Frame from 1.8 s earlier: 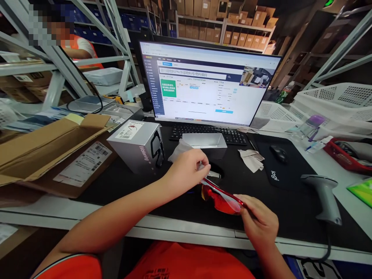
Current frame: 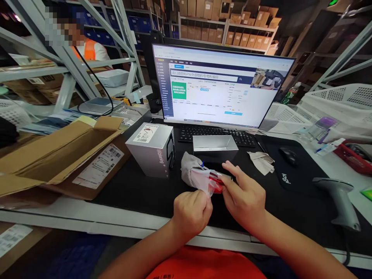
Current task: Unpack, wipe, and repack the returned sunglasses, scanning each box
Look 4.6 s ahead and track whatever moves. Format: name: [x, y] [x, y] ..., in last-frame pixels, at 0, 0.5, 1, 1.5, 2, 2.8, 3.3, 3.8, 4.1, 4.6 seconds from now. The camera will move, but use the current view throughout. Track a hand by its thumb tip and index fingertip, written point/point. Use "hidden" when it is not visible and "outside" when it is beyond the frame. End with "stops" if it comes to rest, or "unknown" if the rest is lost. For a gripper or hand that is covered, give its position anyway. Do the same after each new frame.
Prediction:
grey drawstring pouch: [195, 173] [185, 173] [180, 176] [186, 182] [200, 175] [199, 169] [213, 173] [209, 164] [210, 152] [206, 157]
left hand: [206, 195]/[204, 210] [197, 197]/[197, 211] [199, 199]/[196, 211] [182, 195]/[178, 196] [197, 180]/[198, 176] [214, 201]/[207, 213] [191, 217]/[184, 236] [184, 187]/[184, 193] [190, 165]/[192, 172] [198, 156]/[203, 159]
right hand: [227, 181]/[219, 179] [201, 188]/[194, 184] [193, 191]/[191, 189] [196, 185]/[193, 186] [210, 177]/[211, 182] [219, 171]/[216, 175] [245, 158]/[236, 154] [264, 130]/[255, 132] [272, 123]/[270, 118] [215, 168]/[202, 148]

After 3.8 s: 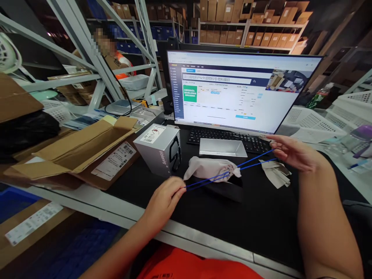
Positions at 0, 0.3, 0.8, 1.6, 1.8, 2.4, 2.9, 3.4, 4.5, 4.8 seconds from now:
grey drawstring pouch: [212, 170] [214, 158] [208, 162] [250, 149] [214, 177] [207, 195] [213, 188] [213, 188] hidden hidden
black zip glasses case: [224, 188] [224, 188] [224, 188] [219, 194] [213, 202] [208, 191] [219, 199] [217, 194] [199, 192] [211, 207]
left hand: [185, 190]/[185, 196] [193, 169]/[195, 175] [200, 161]/[206, 164] [205, 204]/[204, 193] [204, 201]/[209, 198] [202, 218]/[209, 212] [205, 209]/[203, 181] [203, 202]/[202, 180] [186, 182]/[181, 197] [221, 186]/[215, 192]
right hand: [277, 138]/[267, 138] [287, 130]/[286, 125] [219, 174]/[206, 152] [240, 157]/[248, 147] [215, 185]/[219, 165] [214, 207]/[203, 185] [248, 220]/[240, 195] [231, 217]/[230, 199] [213, 202]/[200, 176] [207, 190]/[201, 176]

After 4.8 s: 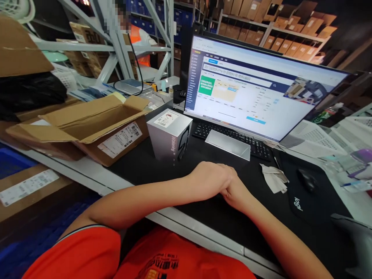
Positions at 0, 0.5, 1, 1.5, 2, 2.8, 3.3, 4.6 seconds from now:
black zip glasses case: [214, 198] [217, 182] [226, 180] [225, 185] [239, 160] [252, 151] [237, 168] [217, 163]
white inner box tray: [228, 146] [228, 146] [228, 146] [228, 146] [228, 146] [230, 169] [229, 175] [216, 169]
printed sunglasses box sleeve: [170, 136] [170, 136] [170, 136] [170, 136] [170, 136] [170, 136] [170, 136] [174, 114]
left hand: [226, 181]/[219, 186] [211, 179]/[218, 171] [213, 190]/[223, 161] [210, 204]/[219, 163] [226, 174]/[236, 143] [208, 172]/[205, 175] [208, 178]/[206, 162] [165, 111]/[139, 99]
right hand: [212, 182]/[207, 169] [229, 172]/[222, 174] [260, 172]/[249, 173] [237, 150]/[228, 157] [247, 163]/[251, 138] [278, 141]/[268, 143] [254, 156]/[257, 149] [233, 179]/[228, 151]

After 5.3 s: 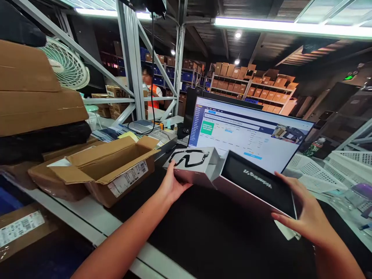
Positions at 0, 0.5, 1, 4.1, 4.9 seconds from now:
black zip glasses case: [257, 183] [242, 195] [241, 184] hidden hidden
white inner box tray: [255, 192] [243, 198] [242, 187] hidden hidden
printed sunglasses box sleeve: [194, 167] [194, 170] [187, 164] [226, 199] [226, 217]
left hand: [177, 160]/[183, 163] [184, 165]/[173, 167] [175, 160]/[173, 163] [206, 205]/[206, 181] [205, 214]/[218, 202]
right hand: [269, 206]/[273, 174] [254, 214]/[253, 179] [255, 207]/[259, 174] outside outside

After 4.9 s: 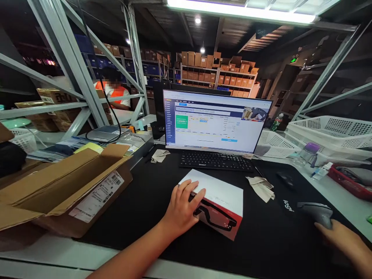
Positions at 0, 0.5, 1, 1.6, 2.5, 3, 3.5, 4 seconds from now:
printed sunglasses box sleeve: [213, 204] [223, 193] stops
grey barcode scanner: [319, 215] [328, 221] stops
left hand: [194, 207]/[204, 192] [199, 213]/[209, 195] [199, 209]/[208, 194] [195, 212]/[208, 195] [198, 213]/[208, 195] [198, 212]/[209, 195] [200, 213]/[209, 195] [198, 211]/[207, 195]
right hand: [315, 223]/[318, 225] [274, 176]/[281, 170] [278, 177]/[282, 172] [280, 178]/[281, 173] [278, 178]/[281, 174] [279, 179]/[280, 175] [279, 178]/[283, 173] [279, 178]/[286, 173]

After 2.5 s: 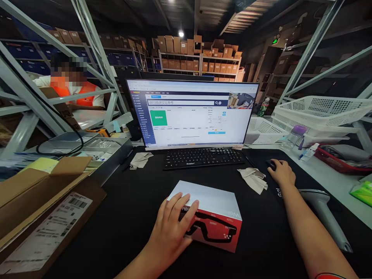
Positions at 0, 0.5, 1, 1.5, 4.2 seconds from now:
left hand: [186, 225]/[196, 204] [187, 225]/[197, 204] [189, 225]/[197, 204] [186, 223]/[195, 204] [165, 187]/[165, 185]

